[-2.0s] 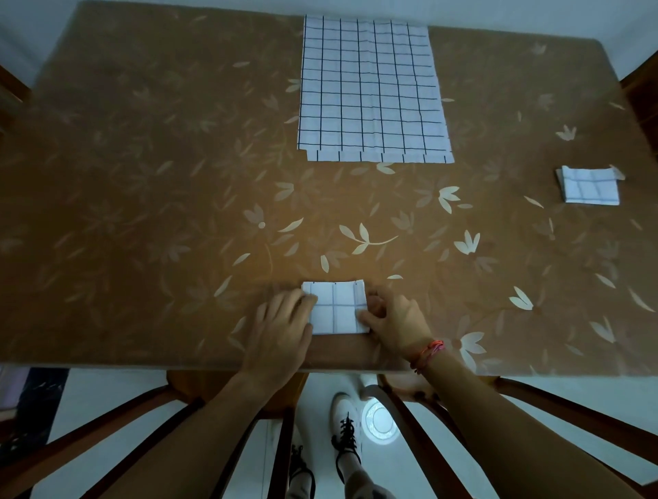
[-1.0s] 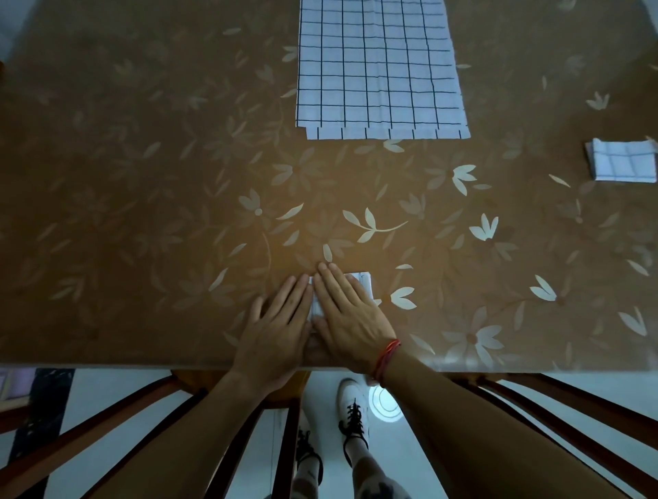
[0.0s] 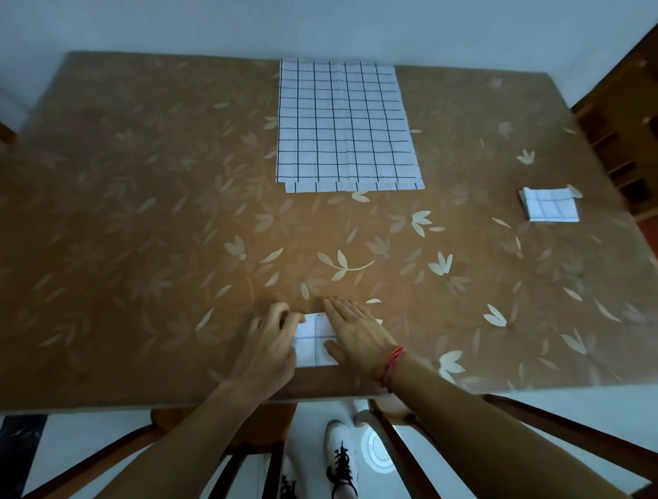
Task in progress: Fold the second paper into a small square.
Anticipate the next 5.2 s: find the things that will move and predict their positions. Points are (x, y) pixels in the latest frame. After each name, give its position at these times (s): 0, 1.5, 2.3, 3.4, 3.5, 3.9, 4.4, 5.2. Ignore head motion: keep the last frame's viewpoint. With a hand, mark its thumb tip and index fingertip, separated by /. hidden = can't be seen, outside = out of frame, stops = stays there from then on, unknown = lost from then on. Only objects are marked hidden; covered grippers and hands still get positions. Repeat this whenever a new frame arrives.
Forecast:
white grid-patterned paper: (323, 339) (416, 316) (401, 305) (392, 308) (392, 308) (397, 308) (399, 307) (404, 303)
left hand: (287, 351)/(301, 324) (401, 325)/(401, 319) (388, 303)/(391, 300) (388, 313)/(383, 287) (389, 316)/(383, 286) (394, 323)/(382, 278) (397, 325)/(387, 273) (384, 295)/(388, 295)
right hand: (326, 335)/(323, 292) (456, 319)/(460, 336) (433, 298)/(430, 297) (402, 313)/(408, 280) (407, 314)/(414, 280) (416, 320)/(423, 284) (420, 321)/(422, 282) (441, 295)/(431, 299)

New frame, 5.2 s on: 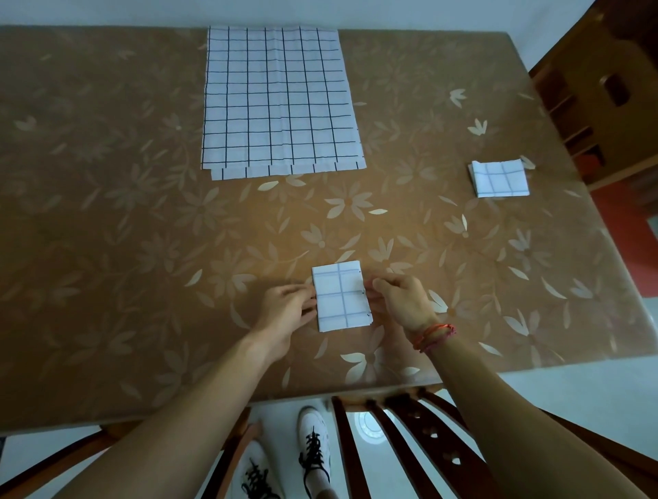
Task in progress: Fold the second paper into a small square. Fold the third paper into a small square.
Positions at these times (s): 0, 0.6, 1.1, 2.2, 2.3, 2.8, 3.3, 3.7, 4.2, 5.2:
white grid-patterned paper: (278, 97) (278, 97) (278, 97) (278, 97) (275, 99) (277, 103) (252, 104) (206, 139) (163, 242) (166, 361)
left hand: (310, 289)/(315, 288) (308, 288)/(314, 287) (279, 263)/(281, 258) (244, 164)/(230, 148) (244, 158)/(233, 140) (246, 155)/(240, 158) (183, 158)/(193, 153) (111, 204)/(116, 202) (28, 345)/(34, 342) outside
right hand: (375, 285)/(362, 289) (373, 279)/(360, 275) (340, 246)/(344, 232) (305, 157)/(316, 137) (308, 156)/(318, 136) (313, 155)/(320, 157) (293, 164)/(311, 162) (290, 198)/(292, 193) (279, 325)/(293, 307) (251, 301)/(266, 288)

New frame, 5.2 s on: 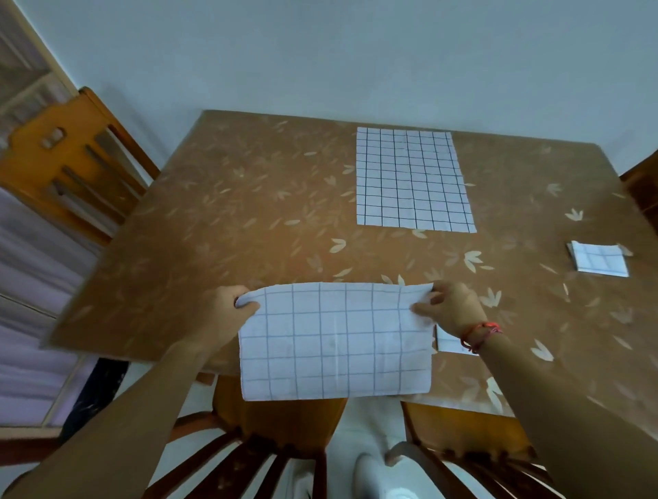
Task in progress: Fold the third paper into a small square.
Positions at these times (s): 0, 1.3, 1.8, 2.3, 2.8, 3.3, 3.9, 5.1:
white grid-patterned paper: (335, 342) (333, 334) (333, 334) (332, 333) (332, 290) stops
left hand: (253, 302)/(242, 316) (336, 414)/(338, 371) (331, 389)/(329, 355) (319, 380)/(323, 360) (308, 336)/(314, 312) (321, 361)/(319, 339) (283, 367)/(268, 345) (336, 356)/(334, 328)
right hand: (411, 307)/(421, 301) (349, 399)/(345, 345) (342, 384)/(340, 354) (346, 382)/(337, 356) (336, 344)/(341, 322) (321, 366)/(325, 337) (344, 378)/(362, 349) (404, 329)/(408, 339)

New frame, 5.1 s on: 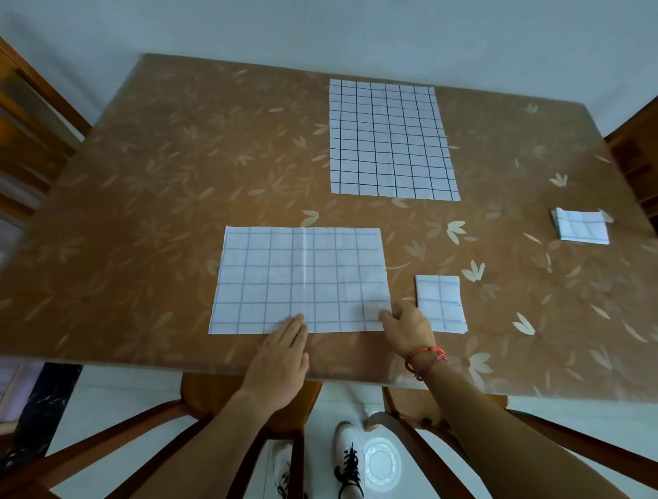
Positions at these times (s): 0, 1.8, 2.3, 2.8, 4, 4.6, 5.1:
white grid-patterned paper: (302, 279) hidden (313, 328) (311, 295) (312, 289) stops

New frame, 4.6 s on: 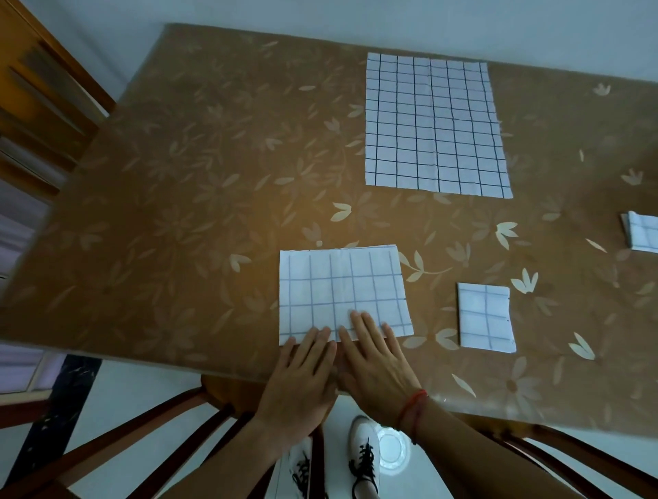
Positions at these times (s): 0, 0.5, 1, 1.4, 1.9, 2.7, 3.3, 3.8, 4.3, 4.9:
white grid-patterned paper: (342, 294) (342, 291) (341, 290) (340, 291) (341, 290) (343, 290) (355, 296) (361, 305) (360, 332) (353, 330)
left hand: (336, 382)/(330, 344) (335, 372)/(324, 333) (333, 376)/(324, 334) (331, 377)/(325, 335) (331, 374)/(327, 333) (328, 369)/(328, 329) (335, 363)/(329, 327) (346, 345)/(350, 316) (331, 377)/(340, 351) (307, 363)/(310, 353)
right hand: (338, 365)/(347, 333) (335, 363)/(342, 325) (361, 366)/(376, 325) (376, 363)/(388, 323) (405, 284)/(398, 293) (393, 270)/(395, 271) (402, 296)/(408, 298) (387, 348)/(392, 344) (427, 413)/(441, 391) (446, 396)/(454, 376)

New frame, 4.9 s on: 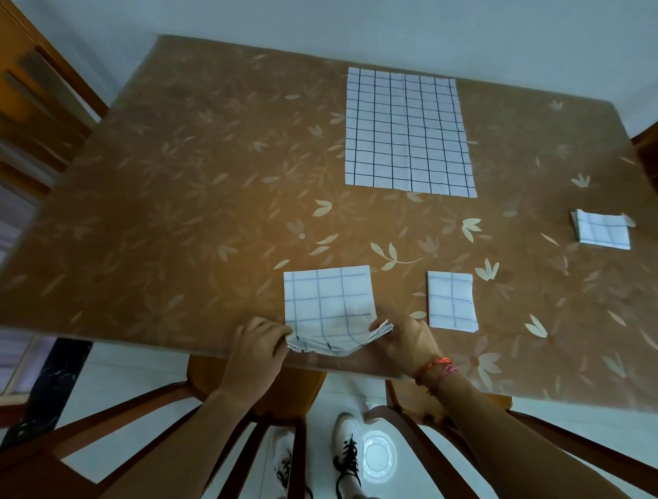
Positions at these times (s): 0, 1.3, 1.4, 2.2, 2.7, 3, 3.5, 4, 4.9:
white grid-patterned paper: (331, 312) (328, 295) (328, 295) (327, 297) (325, 297) (329, 296) (329, 296) (335, 296) (337, 317)
left hand: (288, 342)/(292, 332) (291, 312)/(286, 285) (291, 311)/(287, 284) (290, 310)/(286, 282) (290, 310)/(286, 282) (290, 309)/(287, 281) (290, 309)/(287, 282) (301, 310)/(300, 280) (305, 346)/(312, 332)
right hand: (415, 369)/(423, 354) (357, 289)/(366, 273) (336, 295)/(344, 274) (318, 310)/(327, 275) (347, 301)/(359, 274) (347, 277)/(342, 254) (356, 269)/(357, 256) (359, 273)/(355, 267) (392, 354)/(376, 341)

